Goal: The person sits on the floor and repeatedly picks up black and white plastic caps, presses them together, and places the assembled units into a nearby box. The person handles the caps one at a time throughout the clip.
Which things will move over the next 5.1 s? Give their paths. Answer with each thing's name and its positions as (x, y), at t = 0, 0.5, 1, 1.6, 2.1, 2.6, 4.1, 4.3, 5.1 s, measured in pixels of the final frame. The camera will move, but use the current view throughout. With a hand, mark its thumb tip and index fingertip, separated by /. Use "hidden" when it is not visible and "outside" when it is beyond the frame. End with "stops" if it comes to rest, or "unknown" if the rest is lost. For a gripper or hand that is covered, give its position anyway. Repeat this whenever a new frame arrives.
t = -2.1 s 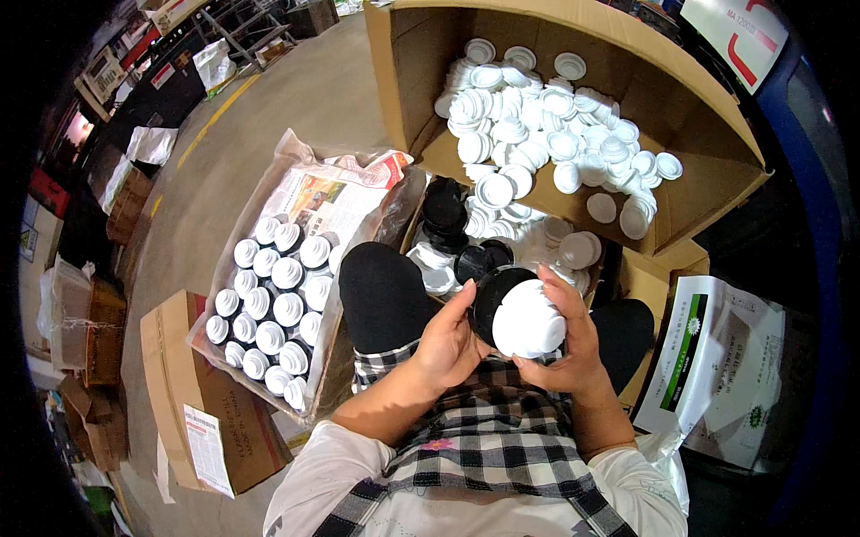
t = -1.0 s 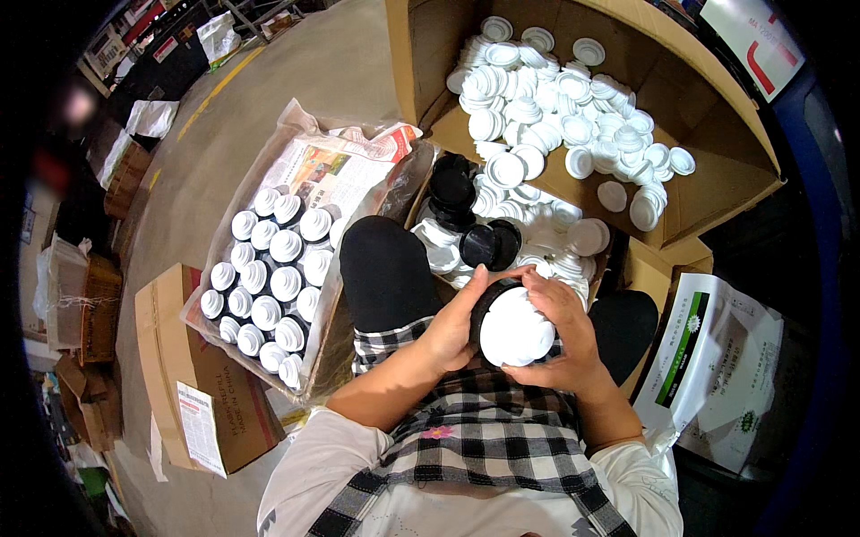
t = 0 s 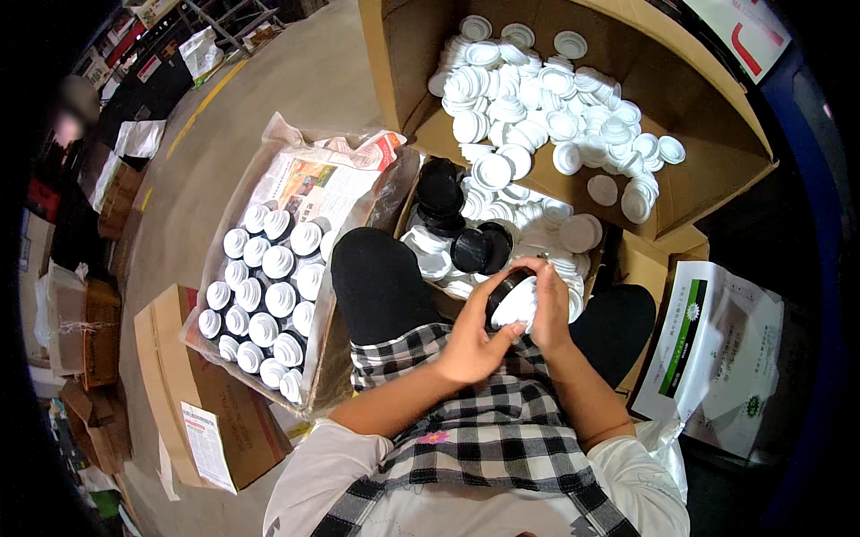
white plastic cap: (517, 307) (489, 298) (308, 199) (346, 212) stops
black plastic cap: (505, 289) (480, 286) (297, 204) hidden hidden hidden hidden hidden hidden
white plastic cap: hidden hidden hidden hidden hidden (640, 185) (534, 273) (530, 289) (502, 312)
black plastic cap: (469, 250) (469, 250) (469, 250) (469, 250) (476, 254) (435, 309) (479, 309) (480, 305) (468, 296)
left hand: (522, 326)/(506, 273) (497, 312)/(482, 275) (311, 203)/(295, 198) (337, 203)/(340, 189) (460, 245)/(475, 223) (412, 298)/(409, 292) (437, 293)/(480, 281) (438, 293)/(482, 278) (452, 312)/(476, 276)
right hand: (546, 266)/(515, 265) (514, 261)/(495, 265) (523, 294)/(517, 297) (537, 284)/(532, 284) (584, 230)/(605, 217) (647, 195)/(658, 182) (560, 252)/(531, 239) (561, 279)/(523, 250) (487, 349)/(528, 294)

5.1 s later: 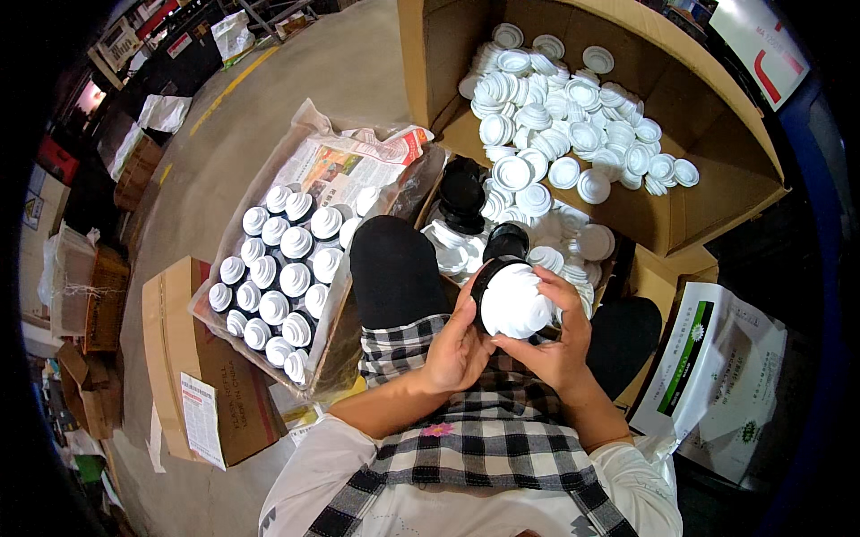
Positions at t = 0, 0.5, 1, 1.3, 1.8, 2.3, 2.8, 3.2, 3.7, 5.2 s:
white plastic cap: (517, 301) (518, 303) (518, 306) (510, 298) (513, 304) (335, 182) (344, 189) stops
black plastic cap: (486, 282) (487, 282) (488, 284) (485, 279) (501, 291) (323, 183) hidden hidden hidden hidden
white plastic cap: hidden hidden hidden hidden hidden hidden (534, 200) (530, 201) (588, 246) (556, 287)
black plastic cap: (507, 242) (507, 242) (507, 242) (507, 242) (507, 242) (507, 242) (507, 242) (512, 245) (514, 262) (520, 273)
left hand: (469, 299)/(493, 267) (471, 299)/(496, 268) (476, 304)/(497, 272) (507, 321)/(487, 264) (513, 320)/(497, 278) (337, 183)/(323, 175) (335, 185)/(333, 172) (508, 263)/(510, 229) (514, 271)/(503, 244) (482, 272)/(517, 249)
right hand: (498, 339)/(543, 287) (501, 340)/(540, 289) (497, 345)/(540, 295) (508, 348)/(538, 272) (542, 264)/(513, 271) (551, 279)/(538, 280) (567, 248)/(565, 249) (523, 212)/(537, 187) (613, 239)/(576, 227) (537, 326)/(570, 261)

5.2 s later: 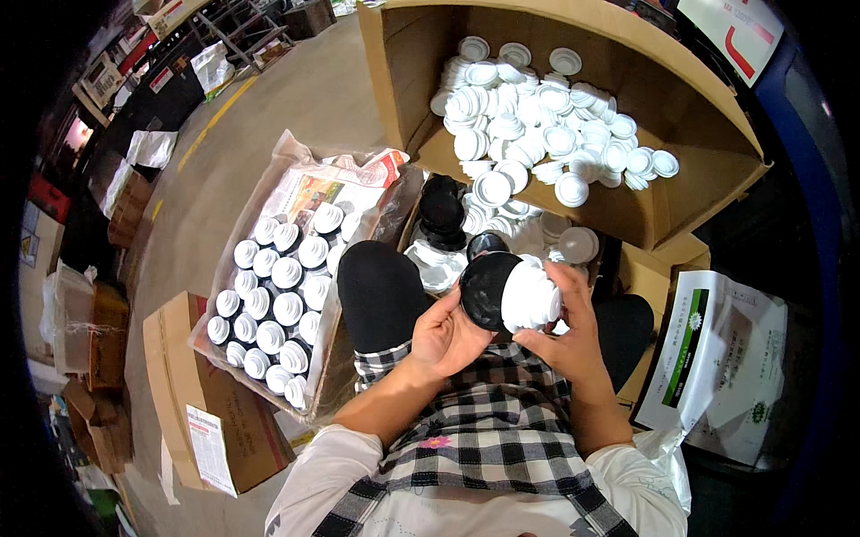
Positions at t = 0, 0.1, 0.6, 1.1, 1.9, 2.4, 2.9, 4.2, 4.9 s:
white plastic cap: (531, 297) (524, 297) (508, 297) (500, 296) (508, 318) (305, 200) (305, 211) stops
black plastic cap: (486, 289) (479, 288) (470, 281) (462, 279) (486, 307) (284, 202) hidden hidden hidden
white plastic cap: hidden hidden hidden hidden hidden hidden hidden (505, 208) (550, 291)
black plastic cap: (488, 246) (488, 246) (488, 246) (488, 246) (488, 246) (488, 246) (488, 246) (485, 259) (509, 288)
left hand: (459, 288)/(492, 263) (458, 289)/(486, 260) (467, 301)/(483, 263) (489, 316)/(476, 263) (511, 335)/(496, 292) (308, 200)/(288, 196) (296, 210)/(291, 206) (476, 259)/(470, 248) (463, 272)/(507, 270)
right hand: (518, 337)/(545, 269) (514, 337)/(543, 270) (493, 333)/(533, 275) (488, 334)/(525, 276) (531, 280)/(510, 290) (544, 280)/(533, 275) (529, 312)/(527, 309) (516, 207)/(521, 199) (562, 304)/(564, 274)

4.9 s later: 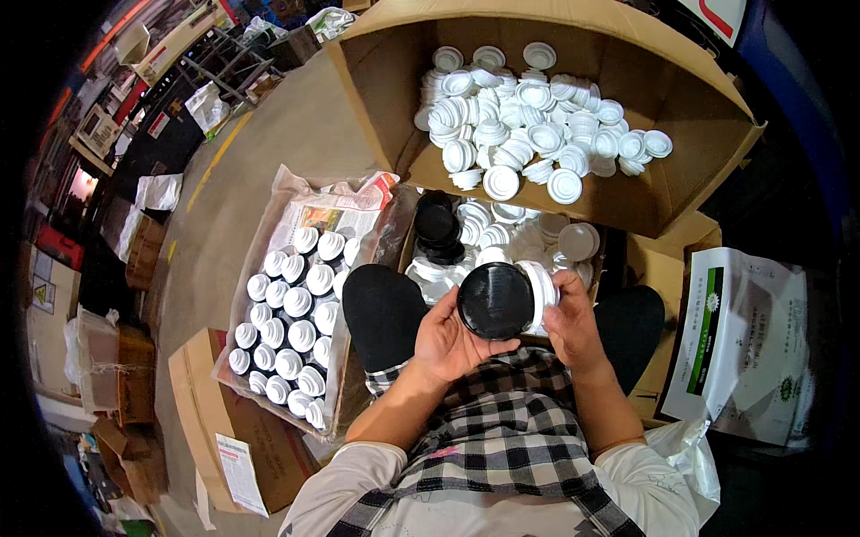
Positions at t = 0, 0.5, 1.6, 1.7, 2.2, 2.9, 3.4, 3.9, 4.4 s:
white plastic cap: (539, 297) (544, 319) (494, 323) (494, 322) (514, 318) (280, 233) stops
black plastic cap: (494, 299) (484, 317) (469, 297) (464, 302) (503, 302) (270, 242) hidden hidden hidden
left hand: (452, 287)/(494, 281) (432, 289)/(493, 289) (457, 316)/(487, 290) (476, 327)/(486, 291) (517, 336)/(499, 293) (281, 231)/(269, 235) (280, 241)/(272, 242) (296, 210)/(286, 199) (425, 223)/(417, 206)
right hand: (551, 308)/(552, 277) (538, 358)/(557, 289) (494, 359)/(504, 307) (493, 361)/(502, 309) (548, 271)/(514, 281) (553, 288)/(544, 290) (541, 340)/(540, 345) (524, 295)/(524, 299) (464, 199)/(465, 191)

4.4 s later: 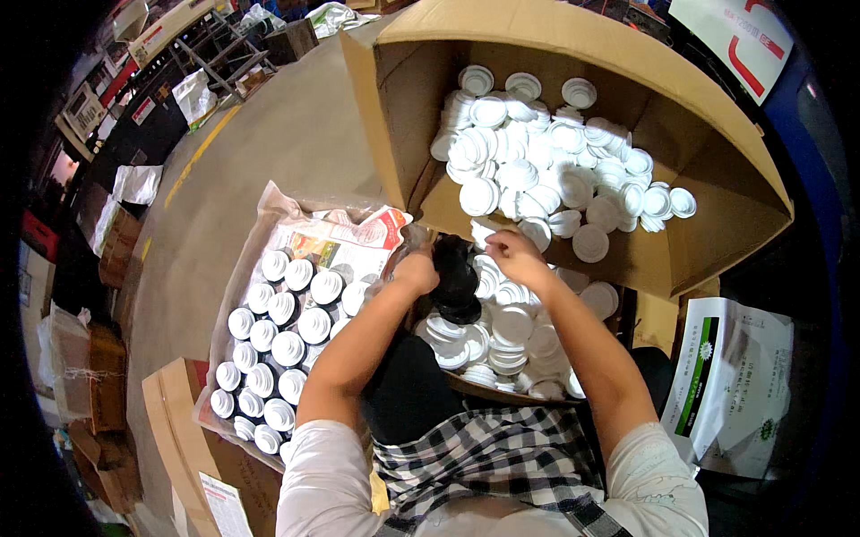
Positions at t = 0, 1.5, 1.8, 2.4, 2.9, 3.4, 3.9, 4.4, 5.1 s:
white plastic cap: (485, 235) (574, 452) (608, 452) (550, 437) (550, 446) (554, 413) (421, 298) (370, 257) (368, 265)
black plastic cap: (447, 255) (529, 405) (532, 413) (516, 401) (515, 410) (533, 383) (396, 295) hidden hidden
left hand: (436, 270)/(427, 248) (494, 403)/(531, 372) (489, 393)/(552, 382) (486, 409)/(528, 380) (526, 449)/(532, 387) (550, 418)/(535, 375) (417, 306)/(395, 284) (360, 251)/(354, 243) (444, 240)/(437, 223)
right hand: (488, 253)/(488, 241) (552, 463)/(601, 416) (581, 479)/(619, 399) (550, 453)/(569, 422) (548, 455)/(565, 428) (587, 365)/(553, 357) (559, 342)/(541, 329) (547, 381)/(545, 373) (580, 342)/(577, 338)

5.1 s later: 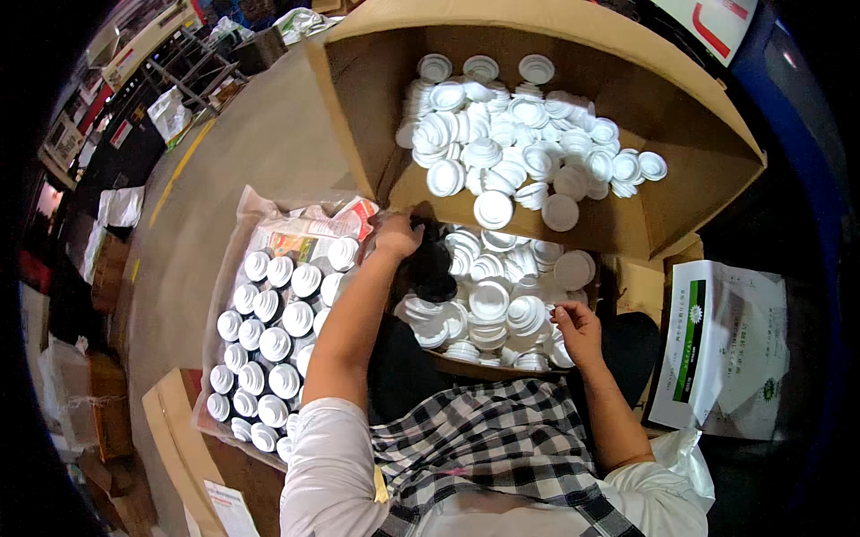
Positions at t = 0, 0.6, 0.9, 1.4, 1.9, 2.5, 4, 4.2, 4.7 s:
white plastic cap: (560, 212) (555, 212) (554, 249) (559, 324) (568, 346) (529, 391) (522, 383) (518, 375) (486, 356)
black plastic cap: hidden (476, 274) (482, 312) (490, 353) (503, 370) (475, 375) (502, 358) (502, 349) (486, 331)
stack of black plastic caps: (430, 266) (460, 280) stops
left hand: (416, 224)/(408, 209) (457, 299)/(468, 279) (454, 330)/(463, 324) (478, 368)/(459, 329) (447, 370)/(478, 357) (425, 360)/(485, 344) (524, 391)/(503, 347) (521, 378)/(500, 344) (464, 327)/(477, 328)
right hand: (558, 310)/(555, 307) (560, 212)/(567, 208) (565, 241)/(569, 241) (564, 311)/(578, 287) (600, 339)/(581, 299) (518, 409)/(535, 366) (551, 328)/(515, 329) (549, 321)/(517, 329) (507, 331)/(498, 323)

